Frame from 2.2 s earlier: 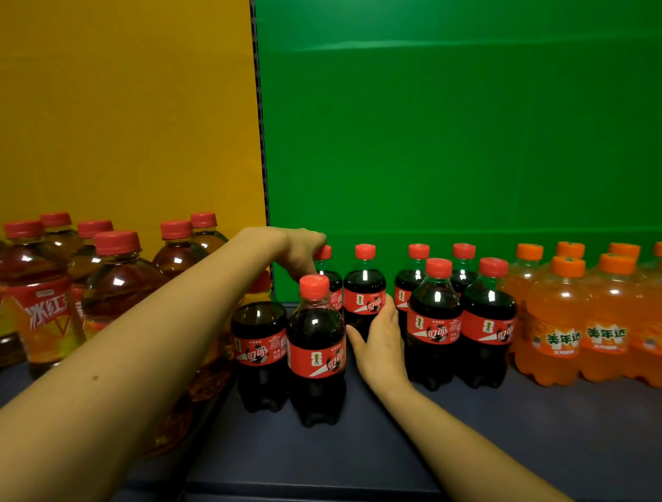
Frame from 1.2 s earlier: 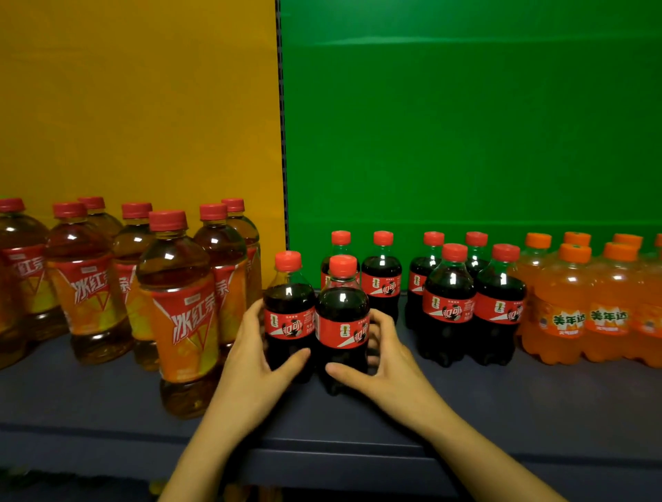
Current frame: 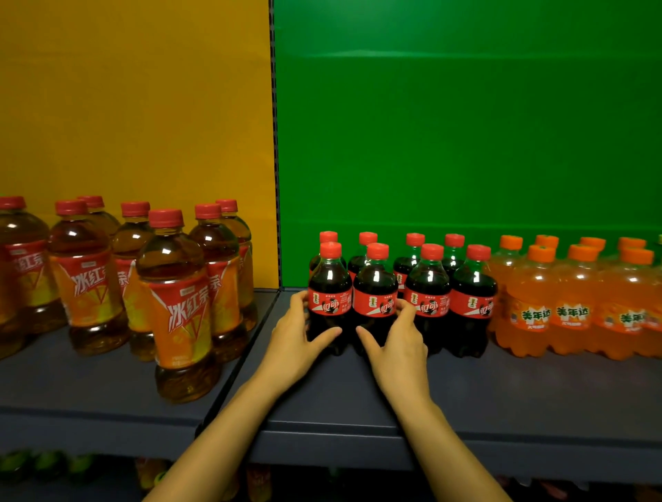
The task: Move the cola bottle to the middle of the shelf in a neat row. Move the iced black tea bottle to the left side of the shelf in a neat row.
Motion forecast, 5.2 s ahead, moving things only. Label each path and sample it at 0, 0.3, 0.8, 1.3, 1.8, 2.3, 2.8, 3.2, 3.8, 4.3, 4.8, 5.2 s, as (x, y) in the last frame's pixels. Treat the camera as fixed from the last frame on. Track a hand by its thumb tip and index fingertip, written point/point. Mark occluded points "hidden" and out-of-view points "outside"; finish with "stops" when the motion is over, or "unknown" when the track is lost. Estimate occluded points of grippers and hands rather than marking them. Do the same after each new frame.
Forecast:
iced black tea bottle with red cap: (177, 307) (177, 307) (177, 307) (177, 307) (177, 307) (177, 307) (177, 307) (177, 307) (177, 307) (55, 293) (70, 294) (130, 284)
iced black tea bottle with red cap: (219, 283) (219, 283) (219, 283) (219, 283) (243, 278) (271, 272) (246, 265) (244, 263) (218, 237) stops
iced black tea bottle with red cap: (240, 264) (240, 264) (240, 264) (240, 264) (240, 264) (232, 265) (205, 260) (200, 261) (175, 261) stops
iced black tea bottle with red cap: (131, 279) (131, 279) (131, 279) (131, 279) (131, 279) (131, 279) (131, 279) (131, 279) (131, 279) (128, 274) (193, 278) (214, 278)
left hand: (341, 328)/(318, 289) (329, 336)/(308, 298) (217, 324)/(132, 276) (132, 318)/(67, 270) (130, 310)/(124, 280) (237, 297)/(207, 265) (214, 291)/(177, 263) (210, 291)/(171, 260) (107, 305)/(115, 282) (89, 328)/(67, 291) (102, 338)/(69, 294) (147, 320)/(129, 282)
right hand: (358, 323)/(391, 296) (364, 326)/(397, 291) (362, 332)/(393, 290) (200, 319)/(243, 282) (205, 302)/(242, 285) (235, 291)/(273, 278) (214, 286)/(251, 268) (212, 286)/(264, 261) (174, 276)/(172, 251) (108, 295)/(154, 263) (170, 292)/(227, 261) (197, 296)/(237, 266)

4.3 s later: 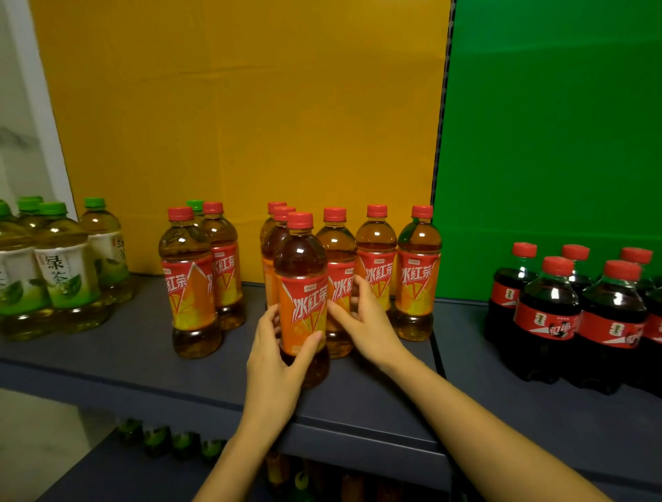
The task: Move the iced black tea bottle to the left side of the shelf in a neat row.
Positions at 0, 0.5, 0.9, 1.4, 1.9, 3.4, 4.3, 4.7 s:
iced black tea bottle with red cap: (302, 300) (301, 299) (341, 293) (368, 288) (373, 289) stops
iced black tea bottle with red cap: (338, 282) (412, 290) (424, 290) stops
iced black tea bottle with red cap: (273, 271) (273, 271) (273, 271) (273, 271) (273, 271) (311, 266) (312, 263) (277, 228)
iced black tea bottle with red cap: (268, 233) (268, 233) (268, 233) (268, 233) (268, 233) (286, 265) (288, 262) (291, 228)
left hand: (325, 335)/(287, 296) (323, 345)/(285, 298) (357, 329)/(333, 289) (378, 327)/(365, 287) (366, 321)/(354, 292) (294, 298)/(277, 280) (296, 296)/(274, 267) (218, 328)/(222, 312)
right hand: (320, 301)/(342, 270) (396, 304)/(420, 271) (408, 308)/(431, 277) (403, 309)/(436, 280) (427, 298)/(451, 272) (298, 283)/(345, 278) (307, 292)/(352, 274) (230, 283)/(242, 265)

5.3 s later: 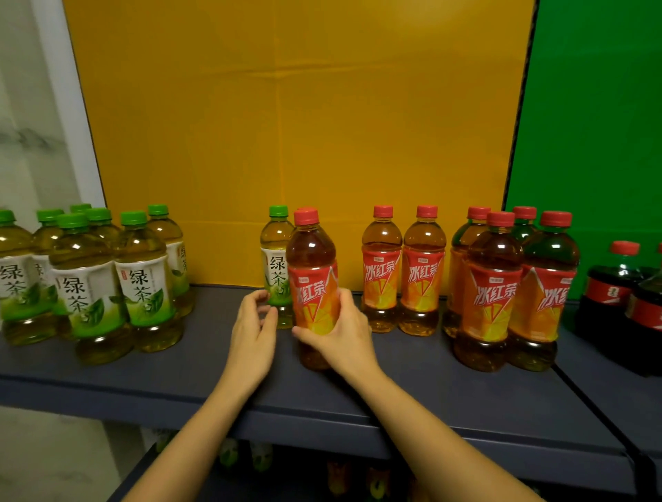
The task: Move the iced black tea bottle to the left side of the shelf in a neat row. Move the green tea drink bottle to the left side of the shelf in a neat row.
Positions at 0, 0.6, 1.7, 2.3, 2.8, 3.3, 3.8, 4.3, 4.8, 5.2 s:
iced black tea bottle with red cap: (544, 292) (544, 292) (544, 292) (544, 292) (545, 292) (545, 291) (552, 274) hidden hidden hidden
iced black tea bottle with red cap: (313, 289) (420, 287) (427, 286) (433, 287) stops
iced black tea bottle with red cap: (313, 271) (310, 273) (376, 284) (382, 283) stops
green tea bottle with green cap: (276, 266) (276, 266) (276, 266) (276, 266) (276, 266) (276, 266) (276, 266) (276, 266) (294, 267) (306, 268)
green tea bottle with green cap: (146, 282) (146, 282) (146, 282) (146, 282) (146, 282) (146, 282) (146, 282) (146, 282) (146, 282) (168, 274)
left hand: (273, 304)/(269, 286) (336, 303)/(295, 286) (393, 328)/(369, 290) (415, 329)/(370, 281) (422, 320)/(376, 273) (418, 319)/(374, 274) (267, 306)/(264, 304) (152, 323)/(113, 285) (168, 325)/(134, 283) (196, 310)/(149, 278)
right hand: (289, 328)/(324, 291) (391, 321)/(425, 292) (412, 309)/(450, 280) (502, 288)/(528, 259) (511, 313)/(525, 279) (510, 310)/(538, 273) (476, 277)/(487, 255) (264, 273)/(290, 246) (265, 287)/(302, 261) (277, 289)/(315, 260)

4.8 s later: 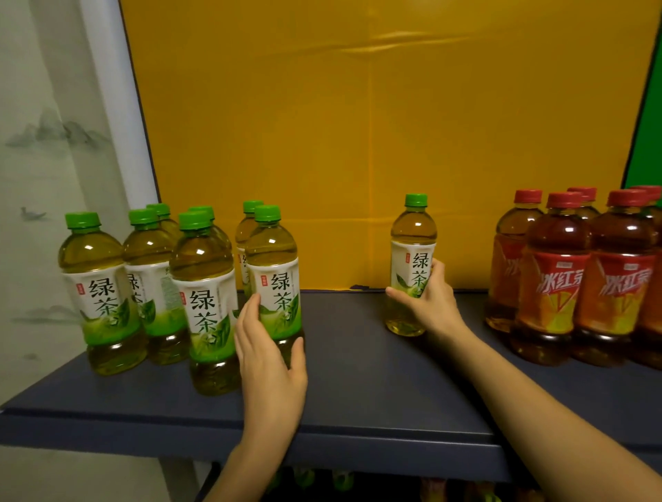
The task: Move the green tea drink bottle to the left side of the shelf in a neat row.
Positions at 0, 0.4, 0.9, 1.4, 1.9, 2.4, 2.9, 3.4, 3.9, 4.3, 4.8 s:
green tea bottle with green cap: (412, 265) (428, 266) (425, 265) (425, 262) (424, 261) (413, 240) stops
green tea bottle with green cap: (274, 285) (283, 280) (330, 273) (374, 262) (378, 262) (372, 249) stops
green tea bottle with green cap: (207, 303) (207, 303) (207, 303) (207, 303) (207, 303) (207, 303) (211, 302) (334, 278) (428, 286) (435, 283) (431, 282)
green tea bottle with green cap: (246, 248) (246, 248) (246, 248) (246, 248) (246, 248) (246, 248) (246, 248) (246, 248) (261, 263) (300, 277) (369, 283)
left hand: (299, 339)/(259, 292) (321, 321)/(260, 286) (351, 305)/(317, 280) (392, 295)/(364, 272) (395, 292)/(368, 271) (307, 301)/(307, 299) (169, 315)/(175, 308) (276, 310)/(250, 279) (281, 289)/(239, 277) (331, 295)/(290, 279) (406, 298)/(355, 280)
right hand: (385, 290)/(418, 258) (401, 291)/(435, 256) (400, 293)/(434, 256) (403, 282)/(435, 258) (403, 277)/(442, 254) (370, 286)/(373, 257) (172, 340)/(226, 291) (300, 311)/(328, 279) (399, 316)/(420, 279) (406, 309)/(438, 279) (405, 302)/(434, 276)

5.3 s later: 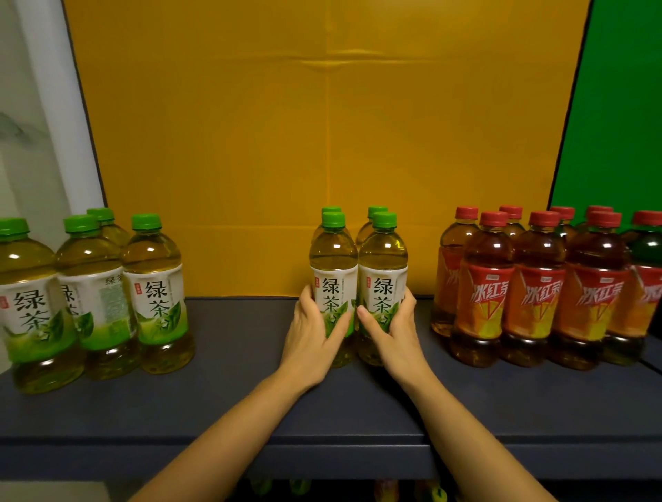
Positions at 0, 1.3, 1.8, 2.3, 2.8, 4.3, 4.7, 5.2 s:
green tea bottle with green cap: (156, 294) (128, 296) (204, 274) (247, 271) (240, 272) (80, 270) stops
green tea bottle with green cap: (97, 297) (88, 297) (115, 297) (161, 289) (217, 276) (99, 275) stops
green tea bottle with green cap: (112, 232) (112, 232) (112, 232) (112, 232) (112, 232) (112, 232) (112, 232) (118, 278)
left hand: (351, 311)/(313, 278) (129, 337)/(71, 303) (149, 341)/(110, 308) (195, 327)/(161, 294) (246, 305)/(220, 290) (78, 319)/(66, 295) (80, 338)/(35, 312) (76, 339)/(36, 321)
right hand: (355, 310)/(390, 277) (128, 328)/(174, 294) (217, 294)/(252, 274) (262, 290)/(302, 277) (268, 289)/(308, 273) (221, 308)/(235, 277) (101, 313)/(150, 283) (99, 303)/(137, 285)

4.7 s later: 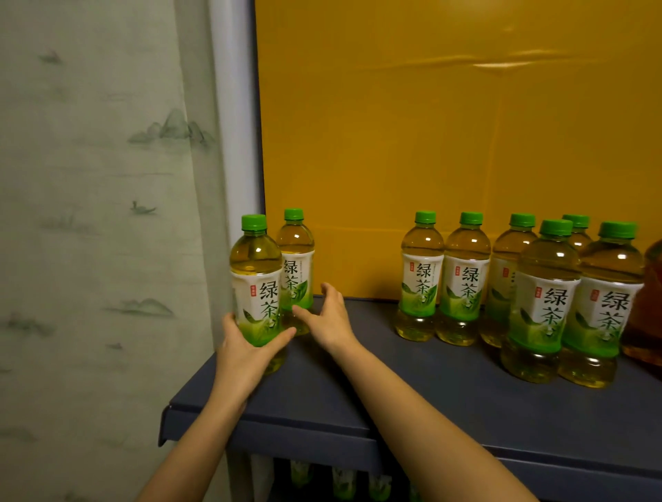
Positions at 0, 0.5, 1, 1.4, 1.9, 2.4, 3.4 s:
green tea bottle with green cap: (258, 293) (257, 294) (256, 293) (267, 293) (370, 293) (427, 290) (424, 291)
green tea bottle with green cap: (295, 271) (300, 274) (427, 276) (476, 295) (477, 295) (479, 295) (473, 295)
left hand: (294, 328)/(248, 301) (289, 329)/(252, 309) (287, 331)/(246, 306) (293, 334)/(270, 307) (400, 336)/(373, 306) (444, 333)/(413, 300) (472, 331)/(410, 273)
right hand: (293, 306)/(322, 281) (287, 296)/(310, 281) (407, 306)/(424, 282) (454, 323)/(472, 300) (460, 323)/(493, 303) (469, 322)/(506, 299) (575, 318)/(580, 276)

